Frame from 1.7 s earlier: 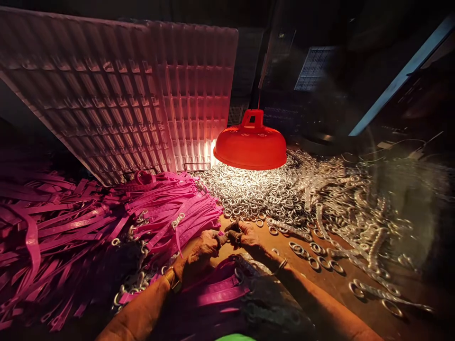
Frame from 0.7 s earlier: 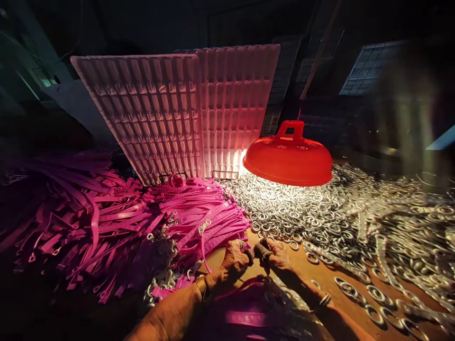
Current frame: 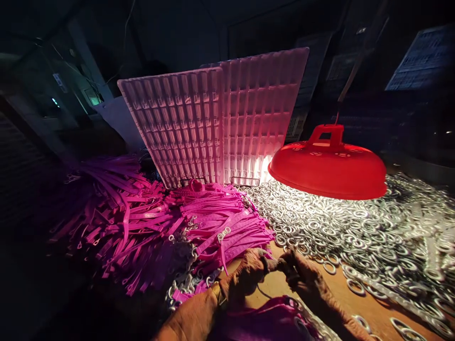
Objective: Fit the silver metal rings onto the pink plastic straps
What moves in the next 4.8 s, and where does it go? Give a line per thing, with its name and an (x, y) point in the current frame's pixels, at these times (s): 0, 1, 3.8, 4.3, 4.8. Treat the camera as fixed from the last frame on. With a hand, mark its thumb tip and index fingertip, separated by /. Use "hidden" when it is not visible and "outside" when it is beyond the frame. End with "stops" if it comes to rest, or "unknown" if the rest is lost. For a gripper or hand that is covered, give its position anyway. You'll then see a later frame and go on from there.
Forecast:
pink plastic strap: (224, 260) (230, 269) outside outside outside
silver metal ring: hidden (326, 231) outside outside outside
left hand: (282, 261)/(276, 268) (285, 260)/(287, 266) outside outside outside
right hand: (283, 267)/(283, 266) (329, 228)/(327, 229) outside outside outside

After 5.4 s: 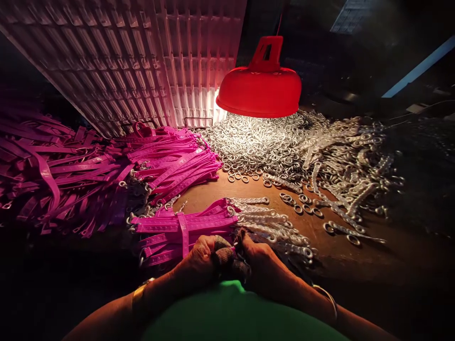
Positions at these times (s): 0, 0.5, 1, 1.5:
pink plastic strap: (185, 234) (184, 231) (184, 232) (202, 216)
silver metal ring: (236, 246) (234, 243) (229, 243) (230, 214)
left hand: (241, 250)/(236, 262) (240, 252)/(231, 258) (238, 255)/(229, 261) (192, 211)/(185, 218)
right hand: (234, 261)/(235, 252) (240, 269)/(233, 252) (235, 267)/(230, 258) (225, 223)/(221, 214)

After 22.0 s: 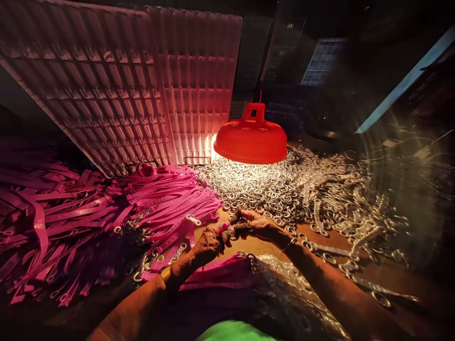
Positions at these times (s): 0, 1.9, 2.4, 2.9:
pink plastic strap: (219, 232) (217, 222) (220, 230) (224, 261)
silver metal ring: (230, 228) (229, 214) (231, 233) (233, 258)
left hand: (233, 232)/(234, 235) (227, 216)/(224, 220) (235, 223)/(225, 236) (235, 246)/(220, 254)
right hand: (235, 227)/(233, 222) (233, 218)/(226, 212) unknown

